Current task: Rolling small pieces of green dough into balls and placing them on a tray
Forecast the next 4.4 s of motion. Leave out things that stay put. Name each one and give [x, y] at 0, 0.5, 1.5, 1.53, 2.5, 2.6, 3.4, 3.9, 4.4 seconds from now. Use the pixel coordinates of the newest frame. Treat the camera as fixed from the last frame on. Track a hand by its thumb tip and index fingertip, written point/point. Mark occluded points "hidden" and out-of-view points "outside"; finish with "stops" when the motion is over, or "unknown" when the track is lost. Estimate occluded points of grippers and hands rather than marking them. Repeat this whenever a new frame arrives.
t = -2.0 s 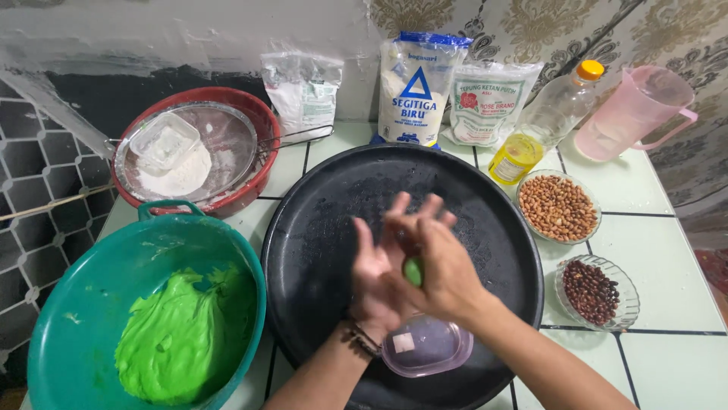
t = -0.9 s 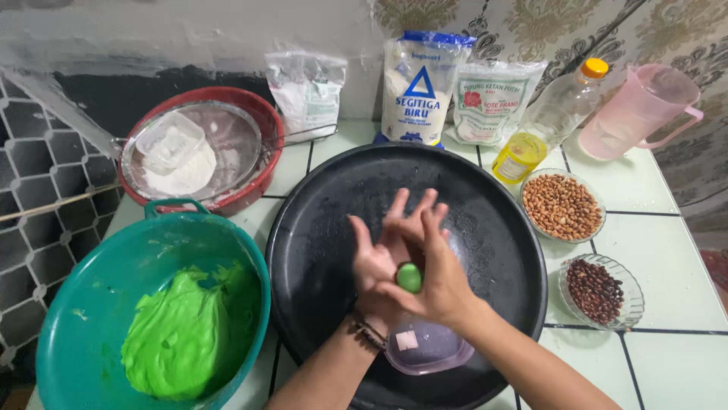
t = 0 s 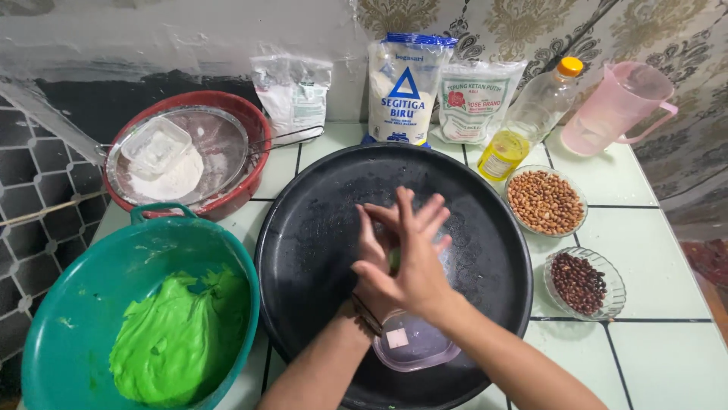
green dough ball: [395, 260] [386, 256] hidden hidden hidden [399, 265] [390, 252] [388, 246] [399, 221]
left hand: [364, 217]/[392, 191] [338, 200]/[394, 178] [344, 206]/[406, 183] [338, 204]/[401, 181] [367, 250]/[378, 214] [360, 229]/[401, 195] [352, 193]/[405, 176] [362, 186]/[411, 189] [343, 162]/[377, 165]
right hand: [362, 264]/[406, 188] [359, 267]/[368, 211] [356, 275]/[356, 235] [357, 276]/[356, 236] [373, 262]/[369, 234] [375, 266]/[368, 237] [414, 252]/[392, 230] [389, 263]/[378, 229] [393, 235]/[389, 208]

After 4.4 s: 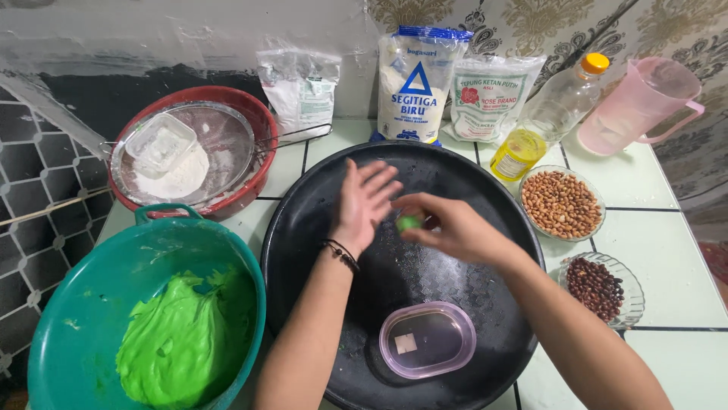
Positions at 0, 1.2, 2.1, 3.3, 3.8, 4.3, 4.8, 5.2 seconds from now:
green dough ball: [408, 223] [394, 189] stops
left hand: [350, 161]/[385, 163] [364, 215]/[378, 211] [358, 193]/[408, 181] [355, 238]/[363, 223] [198, 291]/[214, 281] [182, 315]/[194, 274] [194, 327]/[214, 292] [226, 310]/[225, 301]
right hand: [402, 238]/[397, 210] [396, 180]/[390, 175] [362, 282]/[352, 233] [424, 190]/[423, 149] [277, 287]/[254, 269] [222, 306]/[215, 304] [210, 309]/[196, 308] [190, 308]/[193, 296]

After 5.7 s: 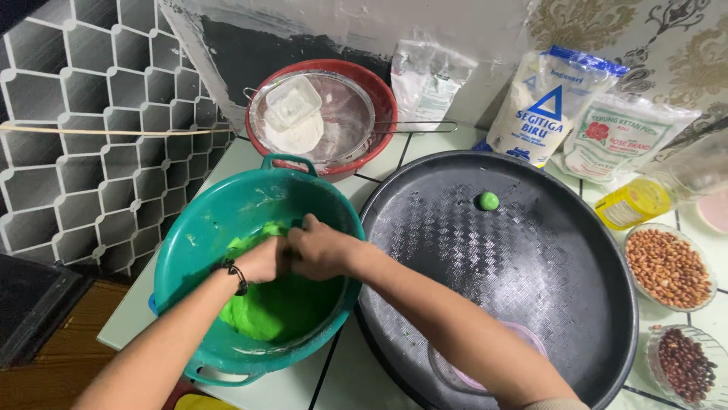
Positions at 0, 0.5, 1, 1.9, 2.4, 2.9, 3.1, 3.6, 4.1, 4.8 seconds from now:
piece of green dough: hidden hidden hidden [506, 239] [610, 252] [554, 265] [537, 268] [528, 268] [535, 270] [504, 256]
left hand: [297, 265]/[299, 259] [295, 268]/[299, 263] [292, 260]/[298, 254] [482, 258]/[488, 209] [614, 252]/[623, 247] [557, 274]/[563, 246] [544, 281]/[541, 252] [531, 271]/[531, 257] [540, 280]/[540, 266] [497, 255]/[503, 245]
right hand: [296, 259]/[294, 249] [286, 260]/[298, 253] [293, 256]/[297, 245] [541, 232]/[515, 201] [653, 254]/[615, 224] [565, 277]/[566, 255] [567, 278]/[564, 256] [549, 284]/[545, 264] [552, 281]/[559, 257] [482, 374]/[490, 339]

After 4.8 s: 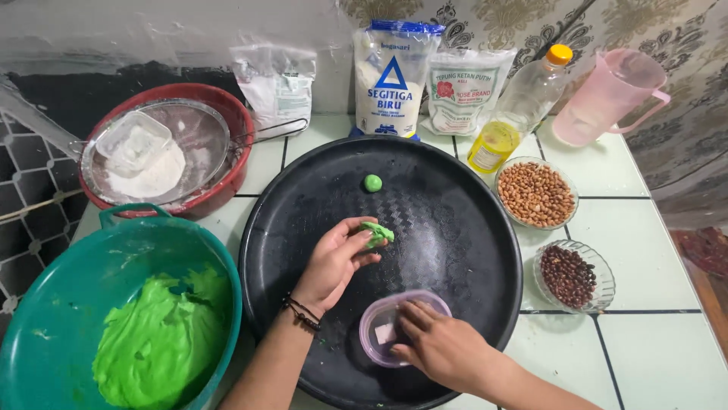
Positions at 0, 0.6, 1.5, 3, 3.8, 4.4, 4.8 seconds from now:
piece of green dough: [377, 233] [380, 238] [375, 236] [396, 256] [382, 249] [395, 253] [390, 249]
left hand: [369, 236]/[375, 223] [366, 234]/[375, 223] [374, 236]/[366, 227] [401, 257]/[392, 250] [388, 246]/[383, 231] [391, 256]/[386, 230] [390, 249]/[385, 233]
right hand: [393, 351]/[397, 314] [391, 357]/[385, 326] [393, 261]/[389, 229] [413, 244]/[396, 230] [390, 260]/[388, 235] [405, 240]/[402, 223] [388, 259]/[385, 236]

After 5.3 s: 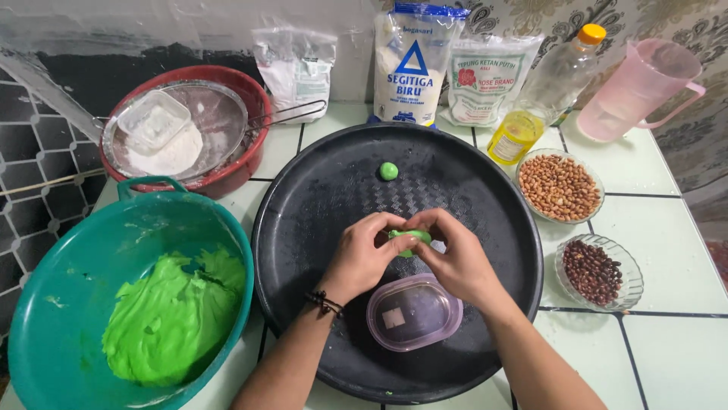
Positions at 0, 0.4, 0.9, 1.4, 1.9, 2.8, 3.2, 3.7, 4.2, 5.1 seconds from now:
left hand: [414, 236]/[407, 223] [404, 233]/[406, 225] [400, 234]/[400, 215] [404, 258]/[407, 234] [412, 240]/[403, 227] [408, 250]/[404, 218] [406, 235]/[404, 231] [421, 250]/[416, 228] [414, 240]/[404, 242] [387, 232]/[382, 224]
right hand: [409, 243]/[408, 223] [421, 229]/[414, 215] [434, 220]/[428, 209] [438, 213]/[434, 201] [419, 229]/[409, 222] [425, 236]/[420, 221] [427, 239]/[418, 232] [422, 239]/[419, 227] [427, 245]/[420, 225] [448, 213]/[441, 203]

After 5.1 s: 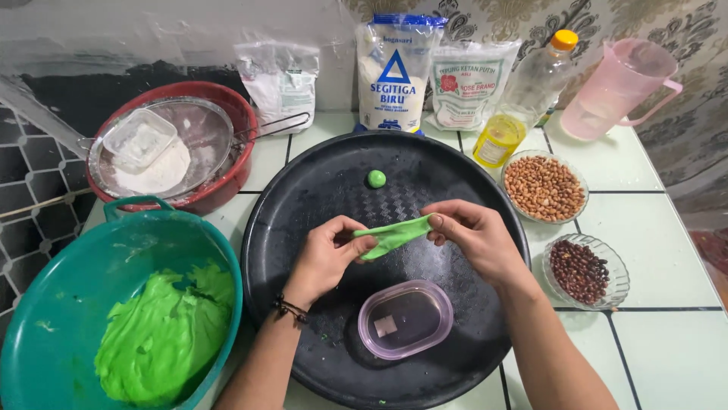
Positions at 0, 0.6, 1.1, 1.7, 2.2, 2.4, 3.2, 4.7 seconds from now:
piece of green dough: [394, 236] [396, 234] [402, 234] [408, 242] [406, 242] [411, 243] [412, 246] [398, 250]
left hand: [374, 242]/[370, 233] [397, 244]/[398, 221] [409, 236]/[410, 242] [410, 254]/[418, 250] [405, 245]/[411, 232] [410, 238]/[413, 233] [398, 262]/[401, 241] [391, 240]/[393, 230]
right hand: [431, 221]/[426, 211] [404, 243]/[400, 229] [416, 240]/[406, 232] [474, 245]/[465, 236] [459, 249]/[454, 239] [415, 260]/[414, 232] [426, 233]/[420, 214] [423, 241]/[414, 208]

